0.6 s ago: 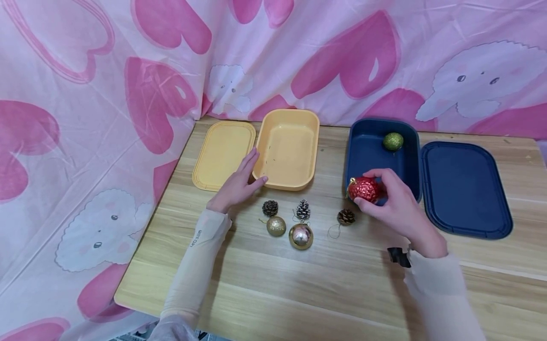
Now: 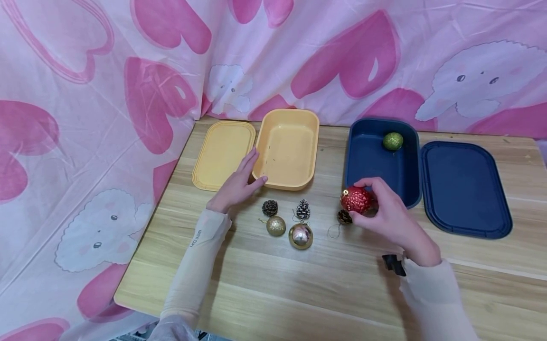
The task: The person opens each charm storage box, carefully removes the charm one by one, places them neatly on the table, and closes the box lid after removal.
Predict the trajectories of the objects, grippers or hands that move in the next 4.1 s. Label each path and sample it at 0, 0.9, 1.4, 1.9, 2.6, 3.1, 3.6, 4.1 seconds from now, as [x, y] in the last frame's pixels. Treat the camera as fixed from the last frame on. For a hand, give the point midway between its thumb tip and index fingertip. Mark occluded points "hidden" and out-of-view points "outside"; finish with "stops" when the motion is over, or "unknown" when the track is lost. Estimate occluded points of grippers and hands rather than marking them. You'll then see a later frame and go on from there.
red textured ball ornament: [356, 200] [341, 224] [336, 233] [335, 239] stops
right hand: [356, 200] [341, 225] [337, 235] [336, 240] [333, 240] [332, 239] stops

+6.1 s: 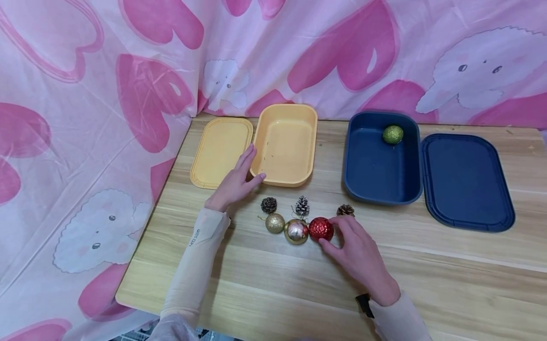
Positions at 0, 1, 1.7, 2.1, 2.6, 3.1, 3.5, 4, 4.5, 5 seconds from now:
green glitter ball ornament: [393, 134] [393, 134] [393, 134] [393, 134] [392, 134] [390, 134] [388, 136] [384, 144] [377, 155] [373, 150]
right hand: [327, 233] [374, 191] [435, 132] [411, 120] [393, 126] [389, 131] [390, 132] [383, 142] [376, 152] [370, 147]

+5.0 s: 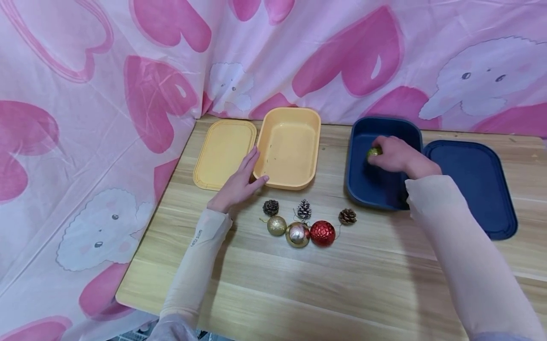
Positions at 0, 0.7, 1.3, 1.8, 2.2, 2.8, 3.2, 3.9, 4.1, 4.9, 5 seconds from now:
green glitter ball ornament: [376, 154] [379, 159] [381, 160] [384, 163] [386, 163] [386, 166] [386, 167] [387, 169] [386, 170] [381, 178] [381, 179]
right hand: [373, 152] [378, 156] [380, 157] [383, 158] [387, 161] [387, 165] [389, 166] [389, 169] [389, 172] [385, 181] [385, 182]

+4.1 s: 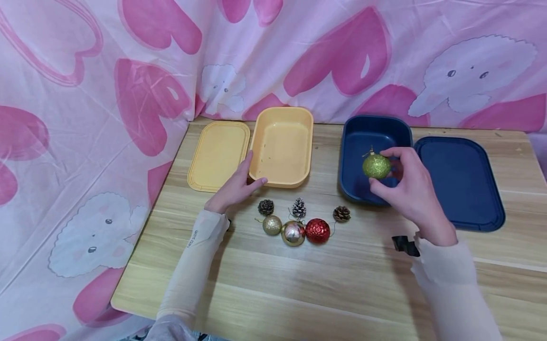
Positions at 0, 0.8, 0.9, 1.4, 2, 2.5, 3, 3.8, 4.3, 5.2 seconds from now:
green glitter ball ornament: [376, 167] [372, 174] [371, 175] [366, 183] [358, 193] [354, 201] [352, 212] [350, 229] [348, 236] [346, 239]
right hand: [379, 168] [375, 177] [375, 179] [370, 187] [361, 197] [358, 206] [357, 216] [354, 232] [352, 240] [349, 243]

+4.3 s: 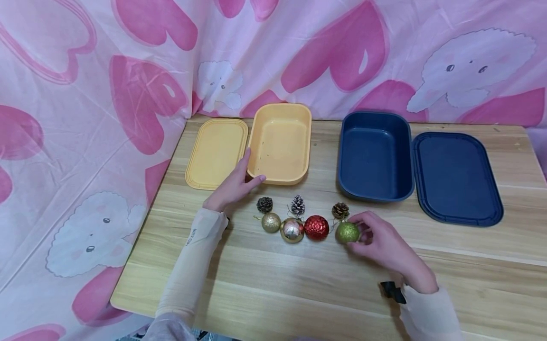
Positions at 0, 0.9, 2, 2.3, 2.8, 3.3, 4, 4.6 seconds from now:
right hand: [351, 236] [348, 240] [349, 236] [348, 234] [349, 232] [348, 234] [351, 231] [397, 222]

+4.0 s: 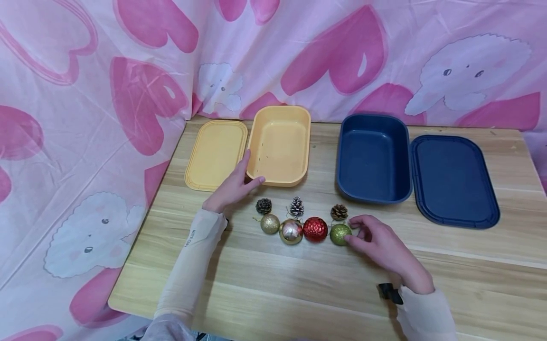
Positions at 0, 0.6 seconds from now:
right hand: [350, 232] [395, 224]

